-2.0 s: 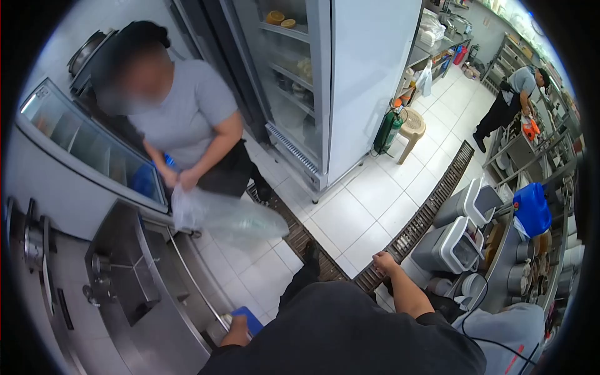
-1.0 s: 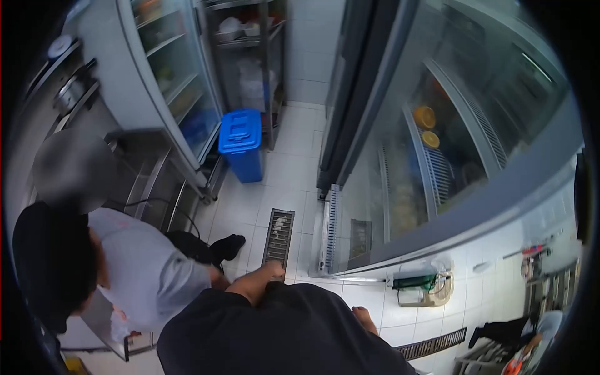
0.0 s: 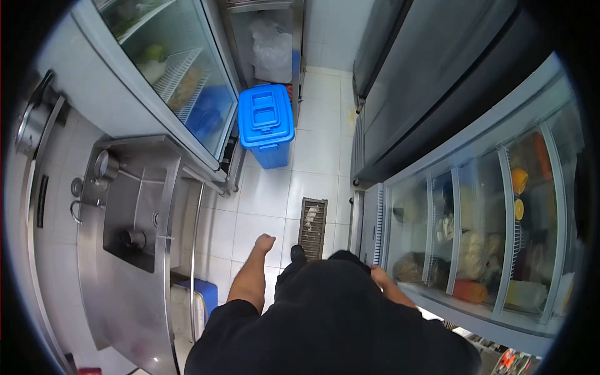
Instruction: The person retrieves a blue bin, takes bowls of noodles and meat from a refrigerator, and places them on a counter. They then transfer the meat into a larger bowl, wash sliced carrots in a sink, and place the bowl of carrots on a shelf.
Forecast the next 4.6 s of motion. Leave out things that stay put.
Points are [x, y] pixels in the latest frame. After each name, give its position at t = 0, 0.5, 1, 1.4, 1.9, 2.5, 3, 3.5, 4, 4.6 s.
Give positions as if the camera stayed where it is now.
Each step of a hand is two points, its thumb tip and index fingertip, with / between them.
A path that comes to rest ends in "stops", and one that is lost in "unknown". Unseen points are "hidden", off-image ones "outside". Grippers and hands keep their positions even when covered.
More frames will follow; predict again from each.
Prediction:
blue lidded bin: [266, 122] [266, 122] [266, 122] [266, 114] [270, 122] [298, 135] [324, 104] [330, 63] [328, 43] [325, 44]
left hand: [276, 238]/[272, 241] [263, 239]/[259, 243] [255, 148]/[248, 152] [250, 130]/[244, 140] [246, 131]/[242, 140] [273, 134]/[264, 144] [304, 104]/[296, 115] [304, 69]/[290, 69] [302, 35]/[299, 33] [302, 39]/[295, 36]
right hand: [363, 271]/[365, 272] [344, 183]/[345, 187] [295, 128]/[299, 137] [292, 121]/[290, 130] [289, 142]/[285, 150] [312, 162]/[305, 169] [341, 126]/[336, 135] [340, 75]/[350, 81] [332, 55]/[346, 57] [323, 90]/[328, 92]

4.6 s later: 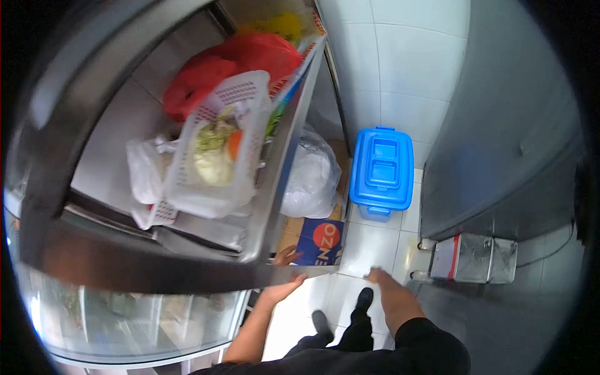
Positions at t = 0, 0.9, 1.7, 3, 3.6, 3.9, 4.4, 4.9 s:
glass refrigerator door: [136, 319] [82, 327] [81, 353] outside outside outside outside outside
left hand: [306, 277]/[297, 256] [74, 263]/[61, 260] [78, 307]/[74, 312] unknown
right hand: [362, 275]/[373, 269] [308, 316]/[317, 312] [324, 280]/[334, 275] [335, 292]/[335, 292] [237, 328]/[244, 318] [78, 320]/[81, 316] [61, 256]/[58, 246] [56, 252]/[58, 234]

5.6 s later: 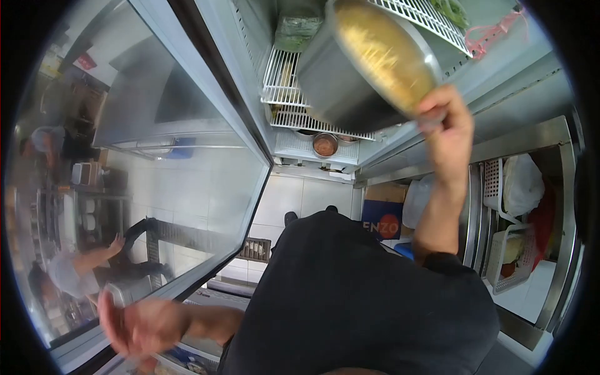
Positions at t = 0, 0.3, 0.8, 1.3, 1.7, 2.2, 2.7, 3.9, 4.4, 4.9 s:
glass refrigerator door: [141, 178] [158, 202] stops
metal container of yellow noodle strips: [368, 66] [281, 175] [257, 201] [272, 208] [271, 211] [271, 217] [272, 211] [271, 198] [281, 215] [290, 208]
metal container of pink meat: [324, 144] [324, 144] [324, 144] [324, 144] [324, 144] [324, 149] [328, 174] [274, 214] [271, 232] [281, 226]
left hand: [136, 333]/[104, 305] [255, 194]/[265, 180] [237, 204]/[245, 194] [253, 208]/[260, 199] [253, 207]/[260, 204] [254, 210]/[260, 210] [256, 209]/[262, 205] [252, 212]/[262, 205] [255, 221]/[266, 212] [263, 220]/[276, 208]
right hand: [407, 119]/[418, 112] [310, 206]/[316, 189] [351, 134]/[361, 119] [343, 101]/[350, 94] [340, 153]/[343, 146] [327, 155]/[326, 159] [342, 169]/[344, 165] [307, 176]/[312, 179] [340, 135]/[344, 129] [350, 100]/[356, 94]

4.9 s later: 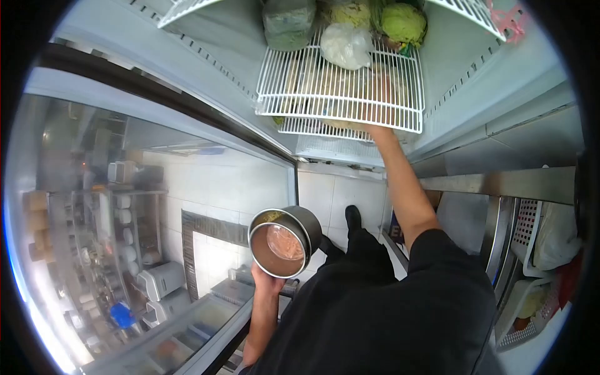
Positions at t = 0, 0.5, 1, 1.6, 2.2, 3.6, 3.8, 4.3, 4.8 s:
glass refrigerator door: [150, 230] [150, 230] [150, 230] [150, 230] [150, 230] [146, 131] [206, 69] [386, 114] [386, 114]
metal container of yellow noodle strips: [288, 232] [284, 238] [281, 248] [281, 249] [287, 279] [325, 372] [315, 364] [246, 310] [167, 234]
metal container of pink meat: [278, 249] [284, 250] [284, 263] [280, 258] [286, 284] [317, 373] [310, 366] [253, 317] [173, 236]
clear bag of pale food pieces: [364, 103] [357, 117] [358, 114] [352, 137] [330, 202] hidden hidden [347, 294] [311, 251]
left hand: [256, 246]/[273, 232] [259, 252]/[275, 238] [256, 258]/[272, 248] [252, 260]/[268, 247] [257, 284]/[276, 274] [312, 362]/[322, 364] [301, 354]/[311, 355] [228, 299]/[243, 302] [160, 243]/[168, 236]
right hand: [362, 103]/[370, 94] [352, 100]/[363, 91] [356, 107]/[365, 97] [354, 136]/[357, 130] [345, 198]/[347, 185] [351, 303]/[352, 301] [345, 305]/[345, 304] [335, 304]/[336, 306] [300, 266]/[304, 270]

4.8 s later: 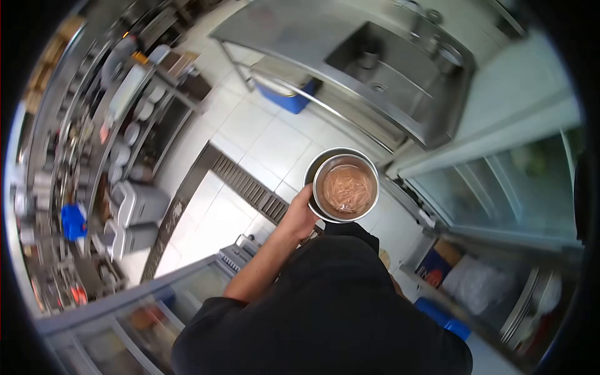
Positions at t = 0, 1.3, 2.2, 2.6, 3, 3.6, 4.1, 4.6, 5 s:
metal container of yellow noodle strips: [339, 180] [123, 212] [108, 261] [104, 290] [102, 306] [106, 328] [105, 340] [107, 352] [111, 360]
metal container of pink meat: [345, 187] [124, 207] [108, 265] [104, 292] [102, 309] [106, 329] [105, 341] [107, 352] [110, 359]
clear bag of pale food pieces: [384, 260] [235, 128] [124, 197] [96, 247] [85, 267] [93, 305] [93, 317] [106, 340] [111, 349]
left hand: [312, 184]/[329, 181] [124, 226]/[125, 215] [109, 273]/[110, 267] [107, 299]/[107, 295] [104, 315]/[104, 310] [108, 335]/[109, 332] [108, 346]/[107, 343] [108, 356]/[109, 354] [113, 364]/[112, 362]
right hand: [384, 271]/[381, 276] [240, 128]/[244, 128] [118, 195]/[120, 193] [84, 241]/[84, 237] [77, 268]/[77, 265] [84, 303]/[83, 301] [88, 319]/[87, 317] [102, 341]/[102, 340] [108, 351]/[108, 350]

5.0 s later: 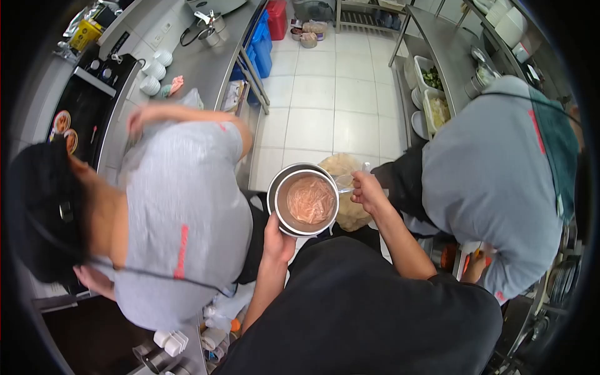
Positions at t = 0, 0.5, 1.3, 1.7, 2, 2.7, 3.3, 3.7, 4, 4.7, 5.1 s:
metal container of yellow noodle strips: [301, 198] [288, 130] [295, 33] [347, 3] [389, 2] [437, 15] [439, 22] stops
metal container of pink meat: [307, 202] [289, 135] [292, 32] [346, 3] [388, 1] [437, 17] [455, 18] [453, 28] stops
clear bag of pale food pieces: [347, 189] [348, 118] [369, 44] [417, 20] [450, 22] [461, 42] stops
left hand: [276, 210]/[291, 200] [265, 138]/[277, 132] [278, 30]/[287, 32] outside/[342, 1] outside [433, 9]/[435, 15] [439, 16]/[439, 23] stops
right hand: [353, 173]/[355, 178] [350, 106]/[350, 109] [380, 35]/[382, 38] [432, 14]/[432, 18] [461, 18]/[461, 22] [454, 15]/[454, 19] [458, 17]/[455, 19] [455, 27]/[451, 27] stops

